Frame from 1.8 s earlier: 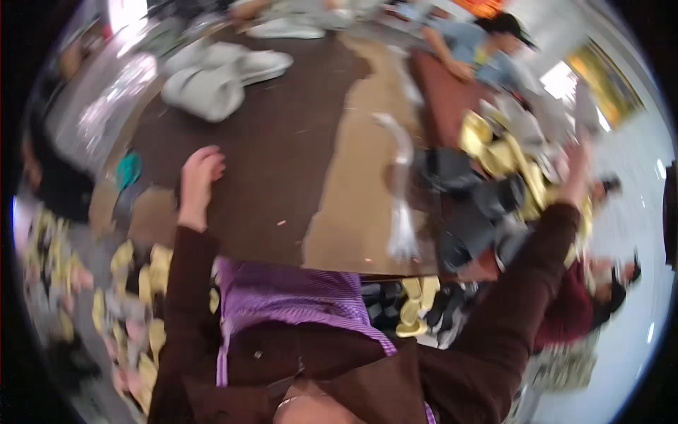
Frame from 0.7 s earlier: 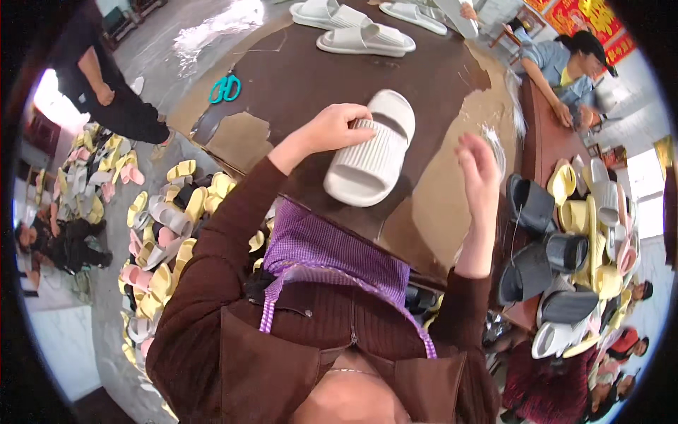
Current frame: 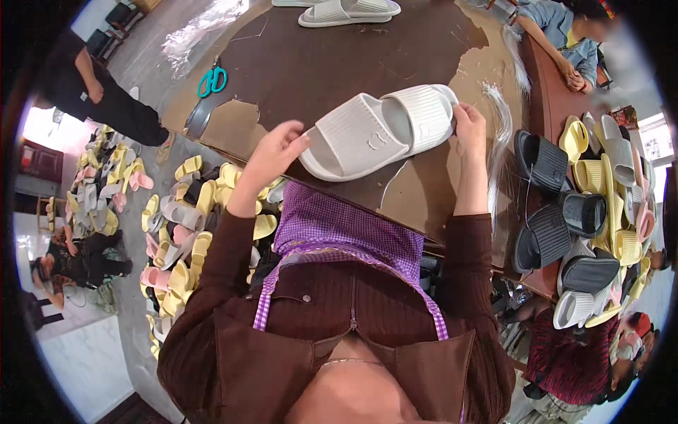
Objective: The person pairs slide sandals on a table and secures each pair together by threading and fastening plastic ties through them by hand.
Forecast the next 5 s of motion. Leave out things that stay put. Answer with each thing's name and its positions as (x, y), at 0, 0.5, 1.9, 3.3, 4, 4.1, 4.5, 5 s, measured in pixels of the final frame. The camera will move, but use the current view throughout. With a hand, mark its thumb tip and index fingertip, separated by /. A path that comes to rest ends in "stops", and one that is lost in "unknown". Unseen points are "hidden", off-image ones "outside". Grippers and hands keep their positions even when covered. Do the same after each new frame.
light gray slide sandal: (350, 140) (283, 127) (342, 108) stops
light gray slide sandal: (417, 120) (459, 113) (400, 110) stops
tied pair of black slide sandals: (542, 199) (542, 199) (542, 199) (478, 136) hidden hidden hidden hidden
left hand: (304, 140)/(303, 131) (205, 108)/(212, 101) (399, 171)/(407, 160) (379, 136)/(387, 118) (390, 110)/(390, 94) (393, 96)/(392, 75) unknown
right hand: (452, 105)/(449, 103) (524, 92)/(524, 85) (492, 201)/(501, 195) (558, 138)/(555, 128) unknown

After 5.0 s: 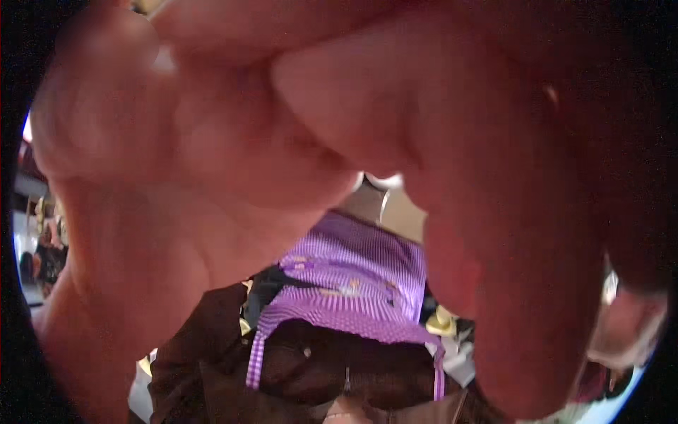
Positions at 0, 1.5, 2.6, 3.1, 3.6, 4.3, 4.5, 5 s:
thin clear plastic tie: hidden hidden (385, 189) (376, 190) (397, 134) (404, 103) (397, 101) (391, 102)
right hand: (619, 333)/(659, 284) (539, 136)/(538, 126) (404, 177)/(395, 168) (396, 185)/(385, 174) (407, 130)/(397, 122) (406, 77)/(408, 78) (391, 75)/(393, 78) (385, 78)/(384, 81)

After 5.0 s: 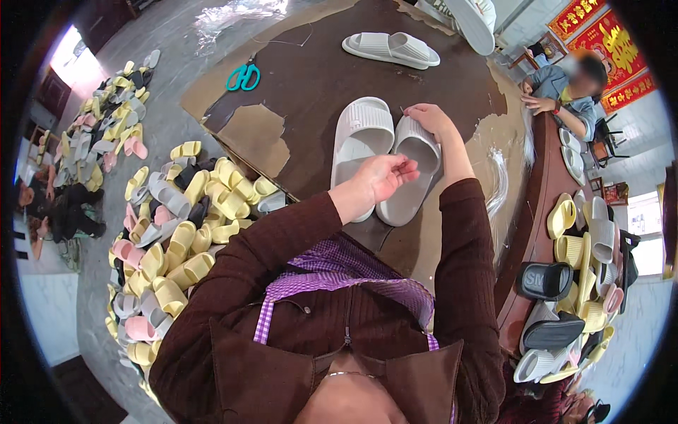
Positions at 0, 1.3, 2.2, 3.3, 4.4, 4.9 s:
light gray slide sandal: (361, 143) (357, 154) (367, 177) (384, 186) (373, 179) (366, 182)
light gray slide sandal: (411, 167) (405, 173) (399, 203) (399, 206) (399, 203) (393, 223)
thin clear plastic tie: (408, 136) (380, 118) (431, 138) (430, 137) (428, 132) hidden
right hand: (408, 111)/(406, 113) (383, 105)/(380, 103) (440, 139)/(440, 135) (433, 145)/(433, 143) (438, 152)/(444, 142) (397, 159)/(398, 153)

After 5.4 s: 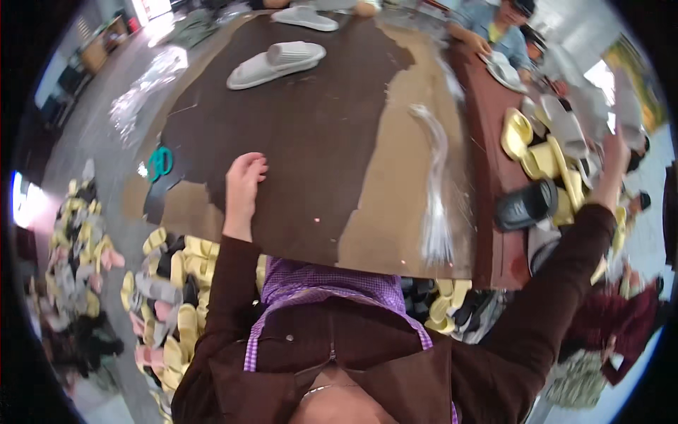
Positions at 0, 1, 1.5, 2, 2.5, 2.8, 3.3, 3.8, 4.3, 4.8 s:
light gray slide sandal: (260, 71) (259, 73) (324, 177) (331, 194) (296, 180) (230, 192) (291, 189) stops
light gray slide sandal: (295, 56) (302, 57) (367, 127) (391, 173) (410, 165) (436, 190) (346, 178) stops
left hand: (257, 161)/(259, 155) (298, 57)/(295, 64) (328, 156)/(320, 142) (297, 194)/(294, 172) (222, 167)/(226, 158) (209, 131)/(220, 121) (288, 142)/(287, 127) (262, 145)/(261, 141) stops
right hand: (607, 121)/(605, 120) (390, 180)/(388, 175) (421, 153)/(414, 149) (424, 157)/(414, 156) (454, 154)/(445, 152) (476, 128)/(467, 121) (424, 117)/(425, 113) (416, 121)/(419, 118) (422, 116)/(426, 115) (423, 109)/(424, 109)

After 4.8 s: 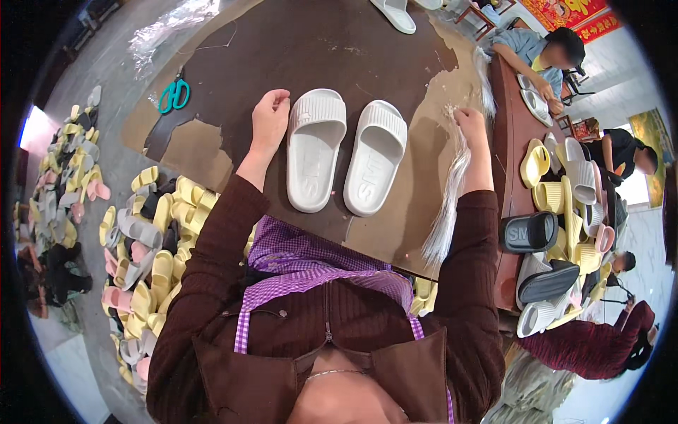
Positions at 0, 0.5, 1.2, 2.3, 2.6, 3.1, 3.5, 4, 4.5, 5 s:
thin clear plastic tie: (453, 111) (472, 117) (489, 125) (416, 170) (374, 200) (364, 205) (345, 208) (350, 214) (362, 213) (361, 212)
right hand: (456, 112)/(456, 113) (473, 112)/(472, 108) (494, 117)/(492, 116) (432, 185)/(430, 181) (385, 211)/(384, 207) (370, 214)/(370, 203) (359, 217)/(353, 204) (359, 215)/(356, 207) (375, 220)/(371, 214) (370, 217)/(368, 211)

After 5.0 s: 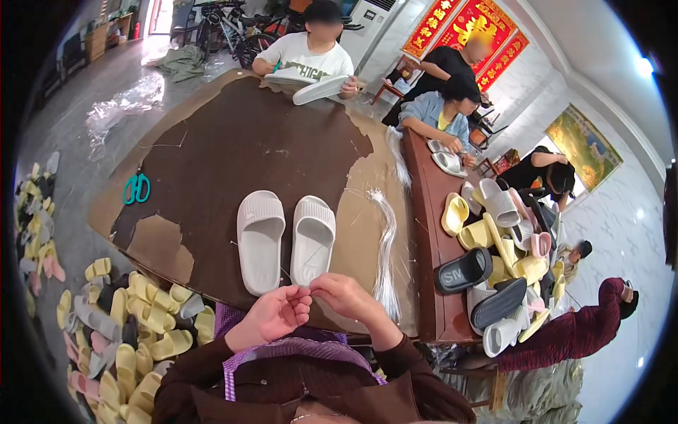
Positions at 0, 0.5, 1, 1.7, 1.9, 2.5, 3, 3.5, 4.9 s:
thin clear plastic tie: (308, 288) (313, 291) (299, 271) (306, 257) hidden hidden hidden (326, 238) (311, 241)
left hand: (294, 285)/(303, 291) (296, 287)/(307, 295) (281, 265)/(292, 271) (302, 275)/(313, 281) (389, 270)/(399, 227) (384, 176)/(359, 52) (408, 188)/(385, 105) (315, 258)/(323, 236) (304, 245)/(293, 247)
right hand: (316, 291)/(314, 287) (322, 294)/(321, 290) (319, 276)/(318, 273) (311, 266)/(312, 263) (315, 264)/(315, 261) (323, 271)/(321, 265) (339, 255)/(337, 252) (333, 239)/(331, 237) (325, 242)/(321, 239)

